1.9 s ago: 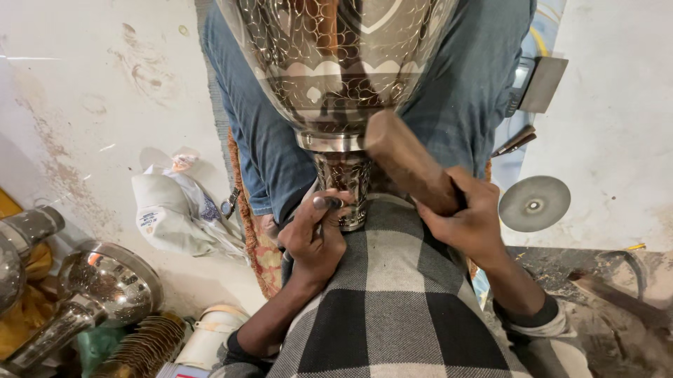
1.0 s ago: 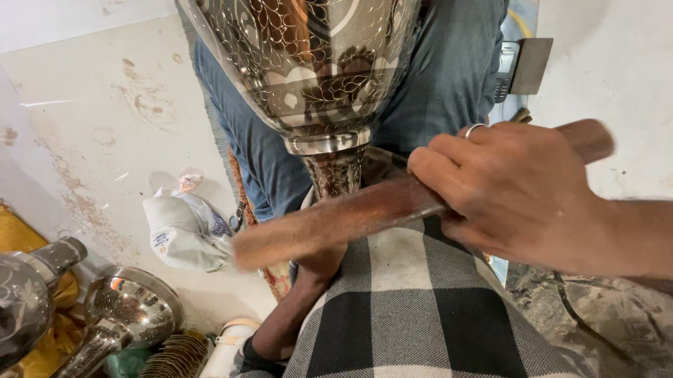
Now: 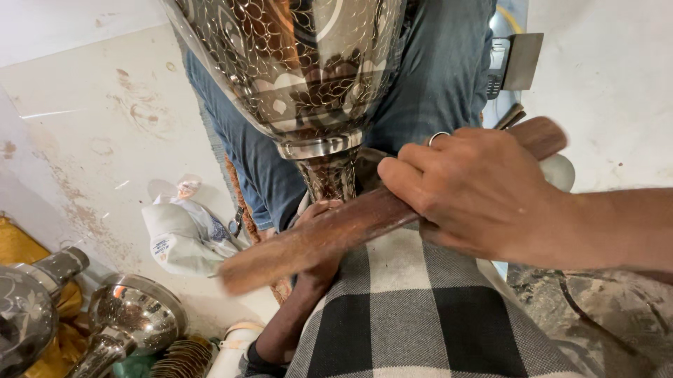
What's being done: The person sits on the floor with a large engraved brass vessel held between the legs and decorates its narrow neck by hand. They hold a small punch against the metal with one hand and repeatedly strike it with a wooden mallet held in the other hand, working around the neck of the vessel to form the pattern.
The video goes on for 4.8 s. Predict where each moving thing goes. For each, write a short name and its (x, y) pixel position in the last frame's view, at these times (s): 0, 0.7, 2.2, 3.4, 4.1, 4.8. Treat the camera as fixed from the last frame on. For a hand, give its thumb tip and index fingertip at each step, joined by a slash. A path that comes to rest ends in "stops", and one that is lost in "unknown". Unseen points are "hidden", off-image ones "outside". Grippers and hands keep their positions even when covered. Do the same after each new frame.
wooden stick mallet: (395, 204) (411, 192) (454, 218) (472, 233) (451, 226) (482, 215)
left hand: (341, 221)/(335, 209) (335, 228)/(336, 220) (340, 213)/(386, 200) (336, 212)/(382, 203) (335, 213)/(388, 199) (338, 215)/(392, 195)
right hand: (419, 200)/(422, 172) (405, 218)/(409, 181) (444, 243)/(455, 227) (452, 239)/(458, 231) (458, 241)/(462, 224) (473, 229)/(478, 222)

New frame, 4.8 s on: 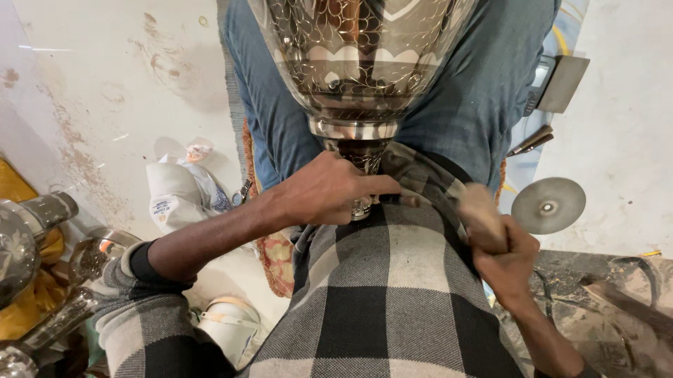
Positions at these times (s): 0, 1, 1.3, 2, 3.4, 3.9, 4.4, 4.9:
wooden stick mallet: (484, 223) (498, 225) (561, 244) (525, 160) (540, 169) (502, 180) (516, 170) (498, 177)
small metal punch: (395, 200) (425, 212) (428, 209) (368, 157) hidden hidden hidden hidden
left hand: (345, 198)/(403, 187) (371, 205)/(426, 194) (376, 200)/(430, 193) (393, 176)/(380, 151) (434, 211)/(437, 205) (428, 209)/(431, 210) (426, 215)/(430, 210) (422, 213)/(430, 208)
right hand: (472, 234)/(479, 229) (502, 235)/(513, 222) (511, 232)/(521, 227) (479, 198)/(479, 186) (598, 198)/(476, 165) (598, 199)/(470, 167) (591, 191)/(466, 163) (592, 205)/(477, 164)

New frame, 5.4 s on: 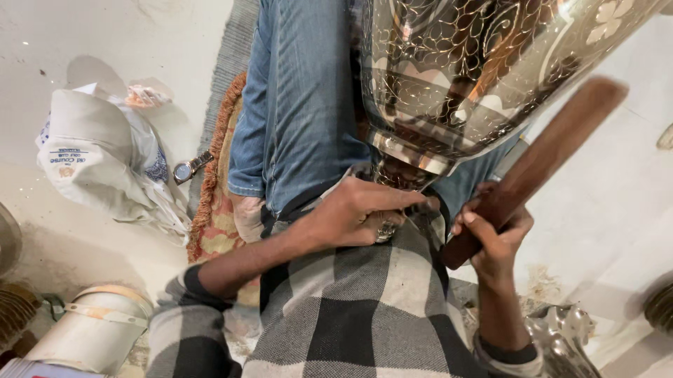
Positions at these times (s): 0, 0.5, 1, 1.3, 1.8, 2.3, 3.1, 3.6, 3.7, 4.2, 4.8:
wooden stick mallet: (531, 173) (457, 246) (477, 291) (490, 315) (473, 272) (569, 297) (552, 262) (538, 257) (500, 234) (528, 215) (401, 191)
small metal punch: (419, 205) (417, 245) (414, 250) (414, 246) (412, 240) (422, 232) (415, 223) (406, 214) (397, 211) (368, 165) (344, 195)
left hand: (392, 216)/(428, 196) (390, 221)/(436, 239) (390, 229)/(428, 248) (387, 223)/(426, 242) (386, 219)/(428, 237) (389, 217)/(425, 221) (385, 212)/(421, 215) (377, 202)/(411, 201) (381, 195)/(403, 185) (369, 190)/(370, 156) (329, 200)/(343, 182)
right hand: (468, 208)/(479, 183) (438, 247)/(449, 254) (454, 254)/(470, 258) (444, 259)/(463, 258) (465, 262)/(470, 267) (491, 247)/(508, 253) (496, 243)/(513, 239) (506, 249)/(516, 239) (514, 249)/(520, 234) (436, 219)/(450, 213) (375, 212)/(385, 207)

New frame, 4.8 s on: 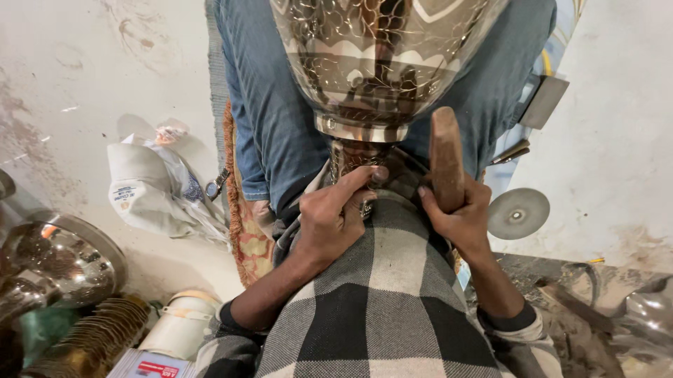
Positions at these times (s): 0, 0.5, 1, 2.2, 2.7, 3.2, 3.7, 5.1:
wooden stick mallet: (447, 163) (413, 160) (443, 195) (445, 191) (433, 190) (431, 184) (443, 196) (424, 192)
small metal punch: (374, 180) (368, 189) hidden hidden hidden (331, 194) hidden (325, 203)
left hand: (362, 187)/(368, 166) (347, 197)/(359, 175) (330, 197)/(344, 183) (314, 205)/(328, 180) (311, 200)/(324, 178) (308, 201)/(322, 182) (308, 198)/(322, 180) (302, 211)/(315, 188)
right hand: (421, 191)/(434, 184) (427, 192)/(439, 168) (460, 216)/(464, 191) (463, 213)/(467, 193) (456, 210)/(465, 197) (453, 214)/(457, 195) (447, 205)/(456, 193) (448, 214)/(447, 192)

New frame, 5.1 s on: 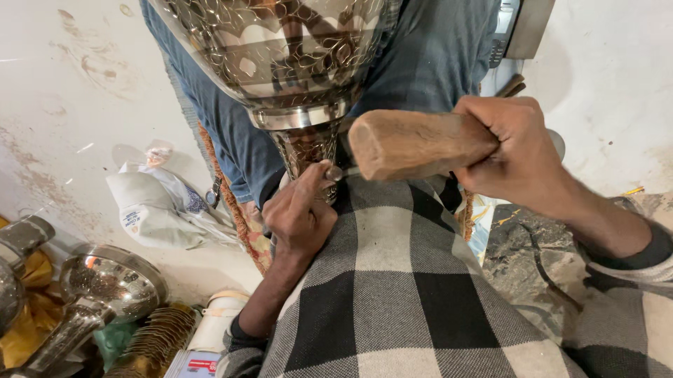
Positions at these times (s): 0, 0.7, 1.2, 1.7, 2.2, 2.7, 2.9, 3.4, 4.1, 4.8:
wooden stick mallet: (431, 142) (451, 145) (452, 133) (451, 128) (448, 124) (415, 133) (438, 126) (454, 130) (380, 115) (333, 143)
small metal punch: (329, 177) hidden hidden hidden hidden hidden hidden hidden (301, 181) hidden
left hand: (308, 191)/(314, 164) (312, 183)/(316, 160) (311, 187)/(311, 159) (310, 178)/(313, 157) (311, 176)/(310, 158) (314, 171)/(311, 159) (307, 176)/(306, 161) (307, 174)/(304, 162) (300, 176)/(296, 164) (300, 175)/(291, 181)
right hand: (463, 161)/(456, 136) (459, 149)/(461, 130) (470, 147)/(465, 122) (464, 142)/(457, 118) (469, 141)/(461, 119) (455, 151)/(457, 124) (457, 142)/(456, 125) (468, 146)/(470, 128) (392, 164)/(400, 140) (399, 159)/(394, 128)

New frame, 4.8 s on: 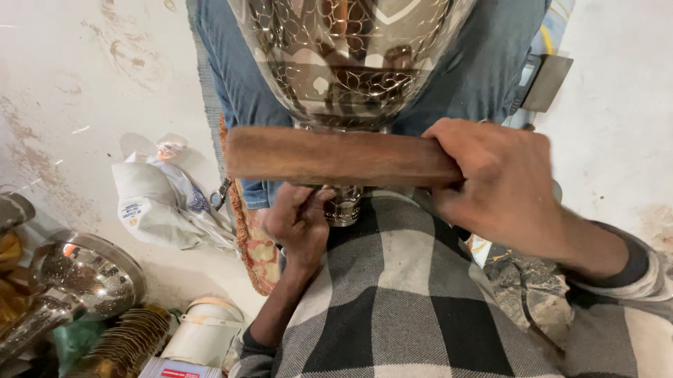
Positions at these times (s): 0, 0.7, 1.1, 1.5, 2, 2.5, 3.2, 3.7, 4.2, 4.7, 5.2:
wooden stick mallet: (373, 160) (353, 154) (347, 160) (353, 160) (421, 164) (415, 78) (373, 150) (404, 76) (360, 145) (389, 155) (373, 150)
small metal punch: hidden hidden hidden hidden hidden (369, 182) (349, 170) (335, 161) (360, 181) hidden hidden
left hand: (325, 186)/(315, 190) (348, 191)/(349, 186) (345, 197)/(353, 190) (346, 195)/(357, 191) (353, 190)/(361, 185) (356, 185)/(363, 170) (358, 187)/(367, 178) (351, 179)/(343, 162) (360, 182)/(352, 162) (366, 183)/(364, 176) (372, 186)/(368, 178)
right hand: (434, 183)/(436, 154) (422, 186)/(404, 141) (449, 184)/(436, 158) (442, 179)/(437, 158) (461, 170)/(459, 153) (416, 163)/(417, 135) (435, 179)/(437, 159) (415, 178)/(414, 147) (436, 186)/(418, 143) (458, 163)/(449, 138) (442, 166)/(438, 141)

